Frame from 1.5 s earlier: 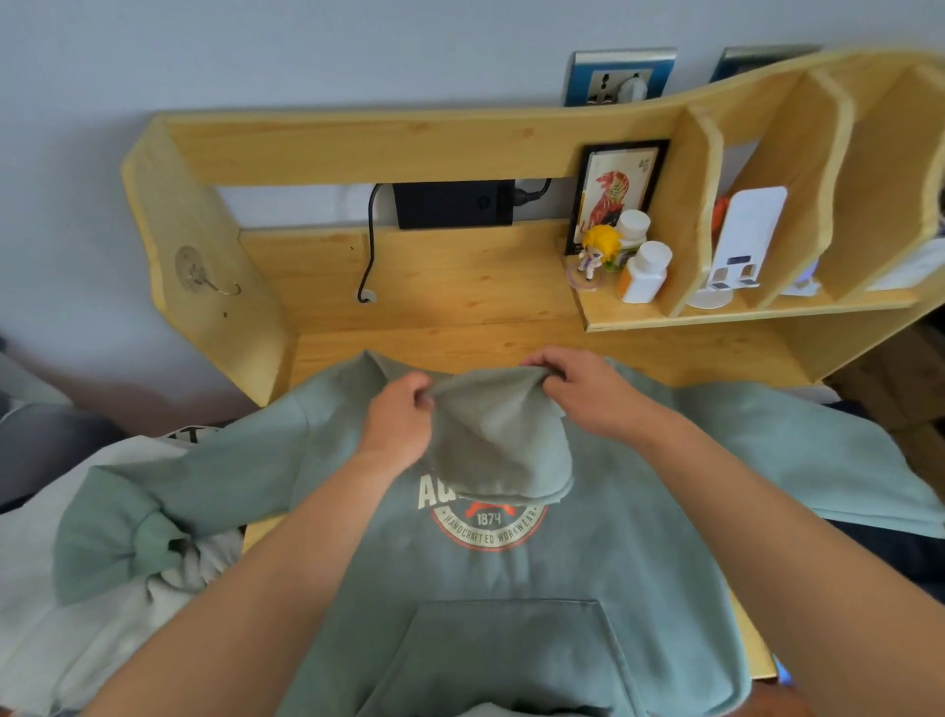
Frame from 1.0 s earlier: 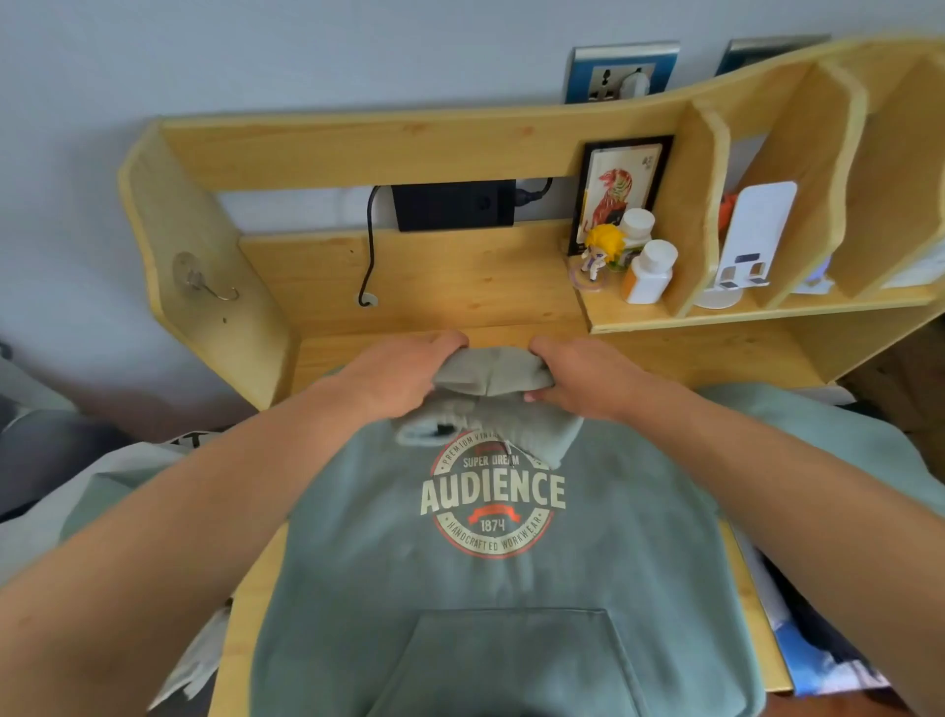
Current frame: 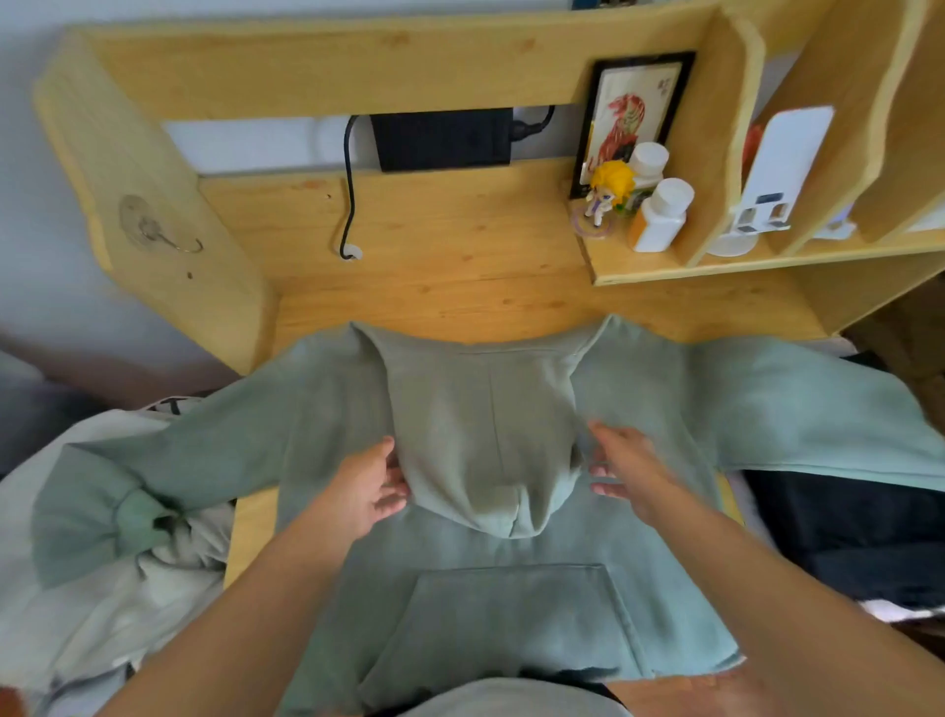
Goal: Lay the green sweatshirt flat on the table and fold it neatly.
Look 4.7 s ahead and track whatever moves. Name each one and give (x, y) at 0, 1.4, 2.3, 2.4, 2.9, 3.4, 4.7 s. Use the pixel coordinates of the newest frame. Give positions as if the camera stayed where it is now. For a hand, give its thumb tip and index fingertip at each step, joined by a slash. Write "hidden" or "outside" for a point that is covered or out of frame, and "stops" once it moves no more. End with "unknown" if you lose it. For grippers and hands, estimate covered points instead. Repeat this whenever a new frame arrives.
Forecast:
left hand: (397, 446)/(407, 462) (459, 447)/(457, 459) (456, 487)/(435, 455) (446, 470)/(422, 454) (416, 440)/(418, 432) (412, 426)/(424, 414) (422, 451)/(412, 461)
right hand: (588, 431)/(590, 444) (546, 430)/(545, 442) (536, 413)/(545, 373) (550, 406)/(582, 372) (577, 421)/(585, 424) (581, 406)/(567, 381) (589, 414)/(583, 402)

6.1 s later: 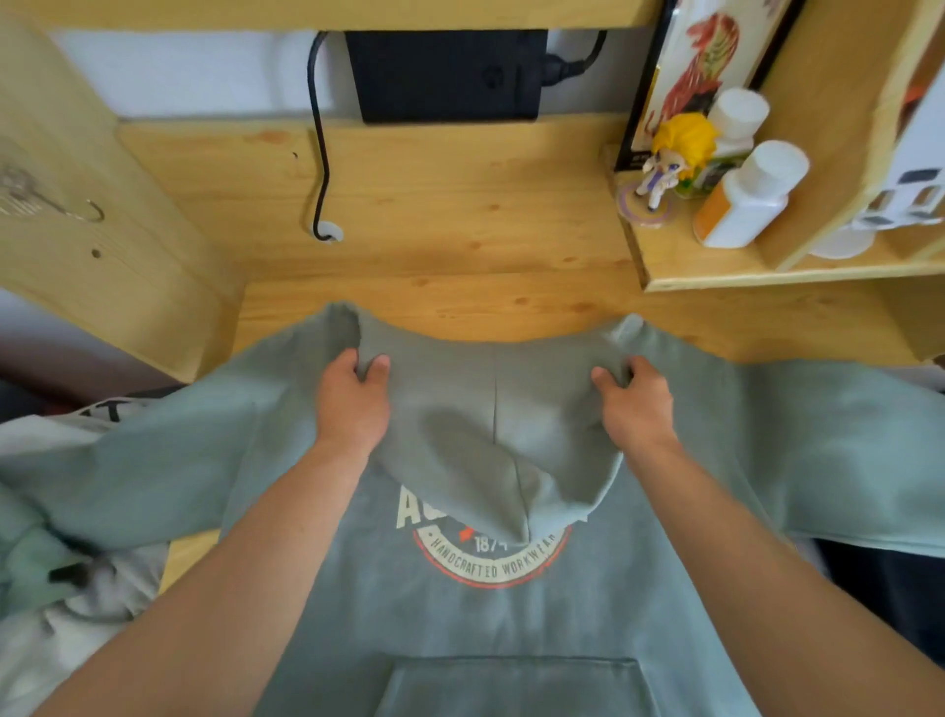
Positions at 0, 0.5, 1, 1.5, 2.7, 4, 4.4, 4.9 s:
green hooded sweatshirt: (498, 544) (492, 531) (489, 541) (482, 533) (521, 543) (502, 578) (498, 571) (525, 574)
left hand: (385, 361)/(373, 388) (434, 370)/(409, 329) (489, 526)/(491, 464) (423, 515)/(443, 504) (589, 543)/(565, 488) (440, 639)/(440, 636) outside (412, 715)/(398, 691)
right hand: (598, 372)/(612, 376) (536, 368)/(564, 332) (514, 501)/(525, 440) (533, 479)/(557, 426) outside (668, 689)/(640, 628) (773, 556)/(774, 501) (706, 431)/(700, 371)

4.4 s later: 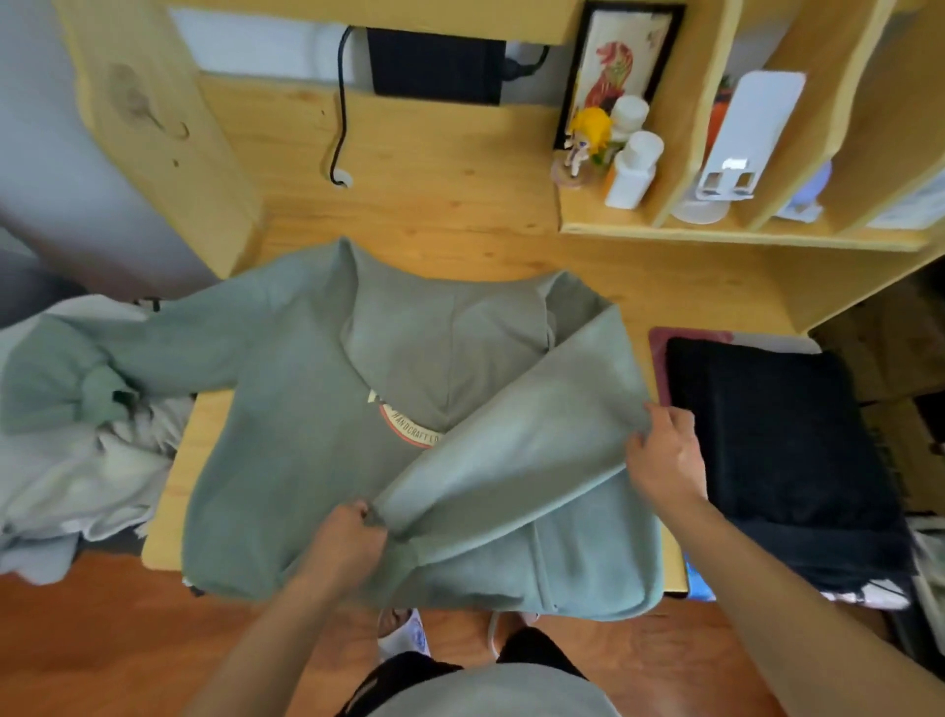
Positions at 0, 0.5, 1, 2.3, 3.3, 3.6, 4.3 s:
green hooded sweatshirt: (436, 429) (454, 430) (457, 434) (444, 378) (436, 389) (415, 389) (345, 388)
left hand: (376, 535)/(382, 537) (360, 499)/(353, 490) (353, 513)/(314, 483) (354, 396)/(346, 362) (133, 410)/(109, 438) (184, 386)/(146, 389) outside
right hand: (636, 439)/(646, 405) (609, 356)/(612, 313) (601, 338)/(586, 313) (498, 381)/(517, 348) (359, 454)/(376, 406) (331, 457)/(346, 409) (221, 494)/(245, 462)

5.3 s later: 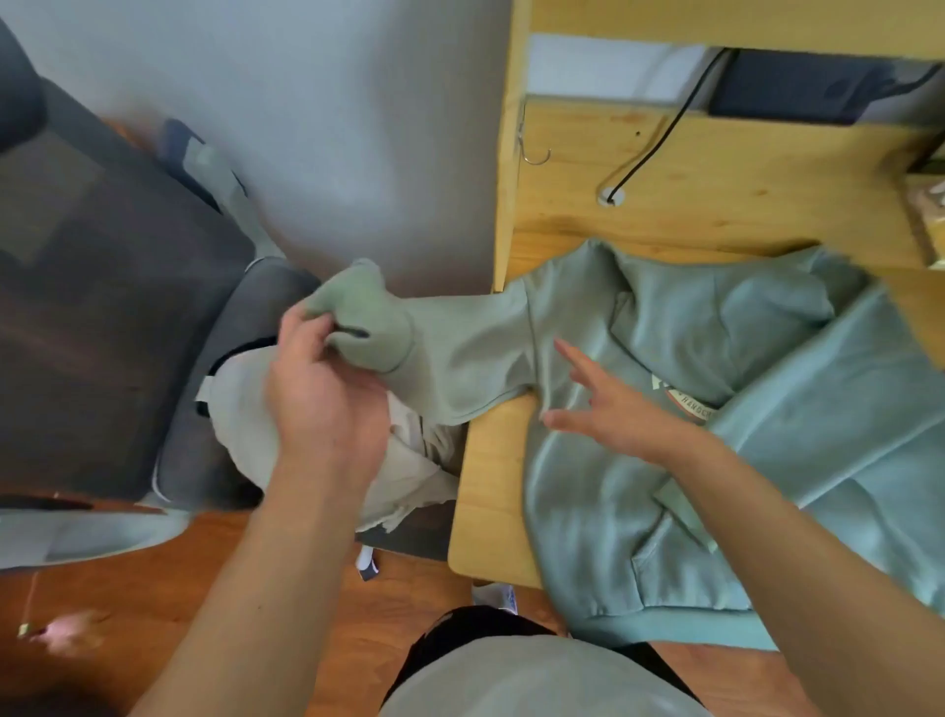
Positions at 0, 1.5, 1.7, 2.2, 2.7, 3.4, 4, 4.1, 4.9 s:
green hooded sweatshirt: (731, 444) (729, 451) (726, 447) (728, 436) (733, 441) (713, 443) (720, 477) (720, 479) (703, 470)
left hand: (341, 319)/(353, 286) (552, 430)/(576, 378) (553, 425)/(559, 386) (679, 502)/(632, 484) (645, 523)/(613, 478) (589, 402)/(569, 402) (604, 392)/(575, 370) (582, 348)/(578, 317) (620, 318)/(598, 293)
right hand: (541, 413)/(550, 342) (869, 510)/(881, 501) (824, 489)/(825, 492) (792, 486)/(806, 459) (803, 486)/(811, 445) (786, 526)/(784, 500) (822, 420)/(822, 397) (799, 419)/(821, 388) (869, 386)/(886, 362)

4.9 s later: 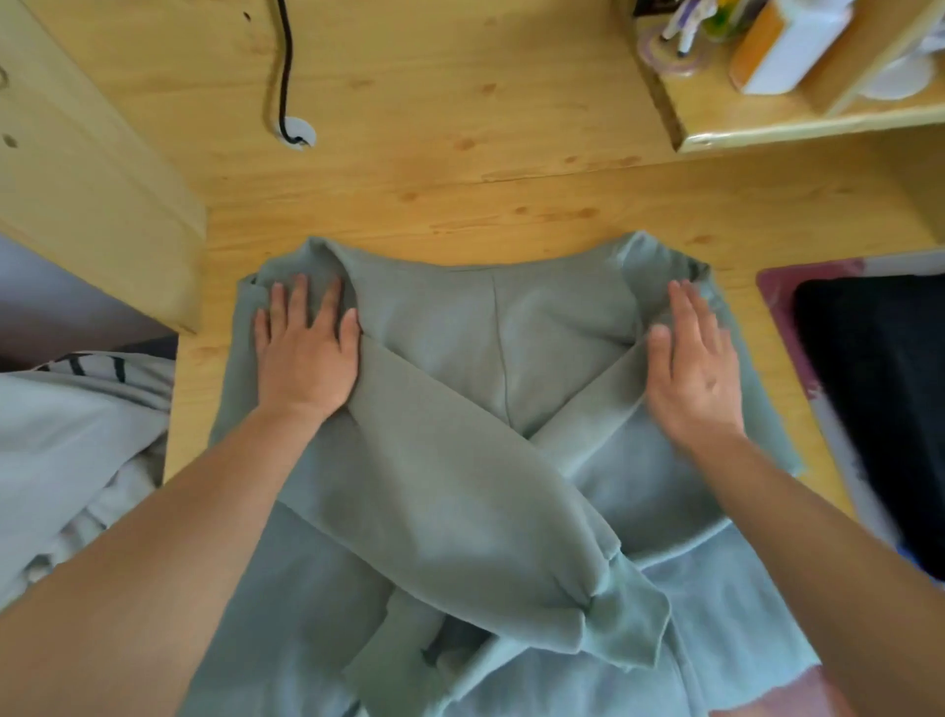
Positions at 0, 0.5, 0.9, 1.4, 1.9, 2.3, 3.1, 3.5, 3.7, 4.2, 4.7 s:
green hooded sweatshirt: (495, 488) (492, 491) (482, 455) (503, 472) (509, 436) (490, 459) (487, 548) (552, 646) outside outside (524, 476)
left hand: (348, 308)/(326, 276) (508, 452)/(492, 392) (517, 402)/(509, 340) (437, 577)/(395, 515) (370, 484)/(348, 422) outside outside outside outside outside (294, 472)/(287, 456)
right hand: (662, 327)/(680, 287) (689, 355)/(719, 330) (669, 562)/(733, 524) (558, 451)/(562, 387) (566, 432)/(596, 377) outside (762, 716)/(753, 671) outside outside outside (649, 378)/(657, 358)

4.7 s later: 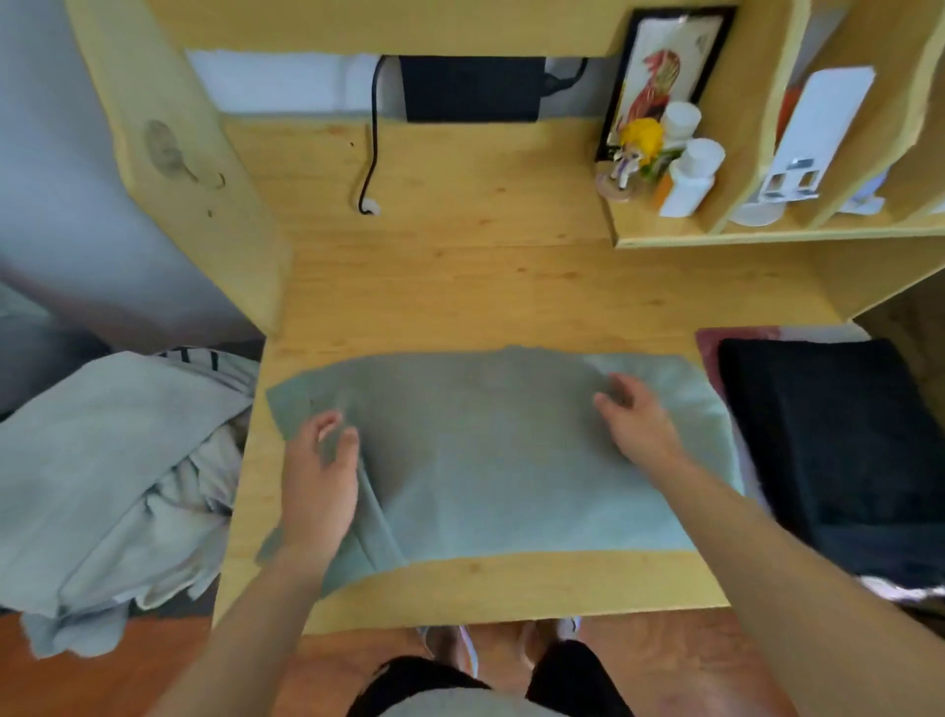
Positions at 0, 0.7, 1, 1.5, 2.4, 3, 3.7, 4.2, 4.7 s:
green hooded sweatshirt: (502, 455) (512, 454) (504, 455) (495, 452) (512, 447) (489, 453) (507, 442) (499, 441) (480, 445)
left hand: (354, 426)/(347, 418) (247, 567)/(257, 557) (252, 549)/(222, 512) (436, 461)/(424, 428) (319, 400)/(295, 382) (487, 460)/(463, 419) (409, 464)/(382, 434) (307, 529)/(248, 531) (296, 513)/(312, 504)
right hand: (594, 395)/(606, 383) (578, 529)/(551, 465) (574, 556)/(547, 474) (607, 375)/(615, 344) (474, 429)/(482, 390) (624, 374)/(641, 342) (503, 391)/(516, 348) (458, 455)/(466, 415) (432, 474)/(441, 430)

